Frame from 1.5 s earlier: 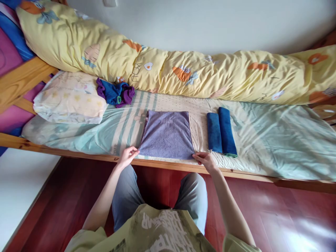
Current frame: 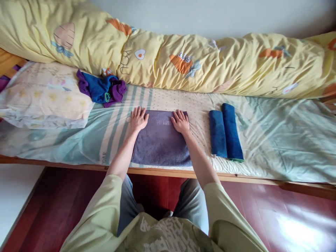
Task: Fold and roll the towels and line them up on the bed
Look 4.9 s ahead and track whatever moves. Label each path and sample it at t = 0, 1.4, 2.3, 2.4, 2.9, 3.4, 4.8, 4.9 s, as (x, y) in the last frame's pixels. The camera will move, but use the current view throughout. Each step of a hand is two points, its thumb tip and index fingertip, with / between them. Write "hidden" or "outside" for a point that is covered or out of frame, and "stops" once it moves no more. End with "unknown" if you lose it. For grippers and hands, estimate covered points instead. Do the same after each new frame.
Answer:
lavender-gray towel: (161, 137) (161, 137) (165, 132) (165, 131) (165, 132) (164, 131) (164, 134) (165, 135)
left hand: (149, 116)/(146, 109) (135, 162)/(142, 157) (137, 144)/(138, 142) (138, 143)/(138, 142) (136, 149)/(143, 145) (134, 148)/(142, 144) (137, 147)/(145, 139) (135, 148)/(144, 143)
right hand: (172, 118)/(173, 112) (189, 168)/(185, 160) (191, 147)/(196, 154) (191, 146)/(195, 153) (191, 154)/(184, 147) (192, 151)/(184, 145) (189, 152)/(183, 143) (192, 154)/(184, 146)

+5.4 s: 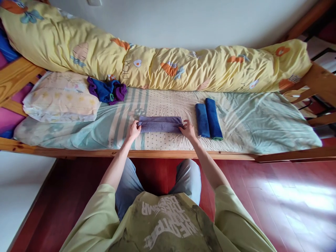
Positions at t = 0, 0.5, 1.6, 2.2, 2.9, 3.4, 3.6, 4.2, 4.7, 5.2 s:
lavender-gray towel: (161, 125) (160, 124) (160, 120) (177, 123) (191, 121) (192, 121) (192, 120) (192, 123) (193, 122) (193, 126)
left hand: (140, 126)/(140, 122) (140, 130)/(143, 124) (149, 124)/(149, 116) (164, 106)/(168, 105) (190, 103)/(192, 104) (192, 107)/(195, 106) (200, 121)/(203, 115) (201, 112)/(199, 105) (162, 117)/(164, 114) (114, 102)/(114, 101)
right hand: (180, 126)/(182, 122) (180, 131)/(176, 125) (172, 125)/(170, 117) (188, 139)/(183, 136) (192, 138)/(188, 134) (190, 139)/(188, 135) (190, 138)/(188, 135) (190, 136)/(189, 136) (190, 137)/(190, 138) (158, 134)/(155, 131)

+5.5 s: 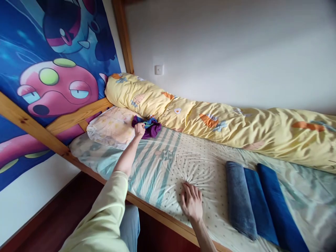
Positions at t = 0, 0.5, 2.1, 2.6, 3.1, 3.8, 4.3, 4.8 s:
blue towel with green trim: (144, 126) (159, 139) (184, 186) (203, 219) (169, 208) (159, 186) (156, 179) (163, 175)
left hand: (144, 127)/(146, 126) (155, 109)/(159, 106) (123, 130)/(133, 124) (108, 146)/(114, 143) (66, 122)/(80, 113) unknown
right hand: (184, 192)/(182, 186) (179, 186)/(182, 176) outside/(314, 179) outside outside unknown

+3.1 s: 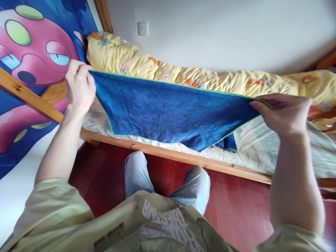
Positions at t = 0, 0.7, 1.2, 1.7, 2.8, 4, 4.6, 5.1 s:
blue towel with green trim: (171, 112) (161, 119) (157, 122) (159, 127) (159, 129) (161, 125) (159, 123) (159, 123)

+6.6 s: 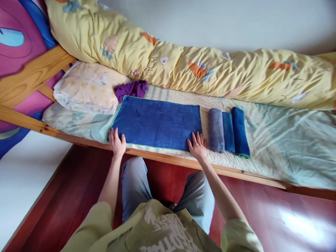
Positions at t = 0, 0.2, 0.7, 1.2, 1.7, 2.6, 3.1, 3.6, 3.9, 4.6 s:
blue towel with green trim: (156, 124) (156, 124) (156, 124) (154, 125) (154, 124) (154, 109) (173, 87) (178, 84) (182, 85) (186, 88)
left hand: (124, 137)/(118, 130) (151, 155)/(147, 149) (159, 148)/(156, 144) (159, 145)/(158, 147) (159, 145)/(157, 144) (109, 107)/(106, 102) (108, 48)/(95, 34) (106, 33)/(98, 21) (112, 19)/(96, 15) (117, 23)/(107, 24)
right hand: (189, 141)/(193, 133) (189, 129)/(187, 125) (166, 101)/(163, 100) (162, 103)/(161, 101) (161, 103)/(161, 102) (203, 71)/(204, 65) (252, 59)/(260, 49) (272, 55)/(289, 39) (284, 52)/(310, 32) (297, 59)/(317, 50)

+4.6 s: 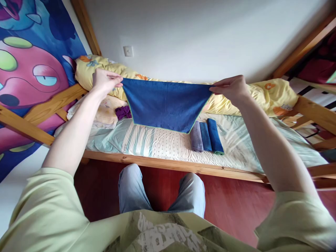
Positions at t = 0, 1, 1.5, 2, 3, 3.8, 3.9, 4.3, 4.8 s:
blue towel with green trim: (165, 105) (166, 122) (163, 153) (164, 105) (162, 141) stops
left hand: (125, 77)/(120, 77) (114, 106)/(111, 105) (130, 131)/(125, 129) (129, 97)/(130, 97) (139, 153)/(142, 149) (158, 130)/(156, 126) (155, 129)/(152, 125) (149, 128)/(147, 124) (146, 148)/(149, 143)
right hand: (208, 89)/(213, 86) (222, 117)/(225, 114) (199, 135)/(201, 131) (200, 106)/(201, 103) (188, 156)/(185, 153) (163, 132)/(166, 127) (167, 131)/(169, 127) unknown

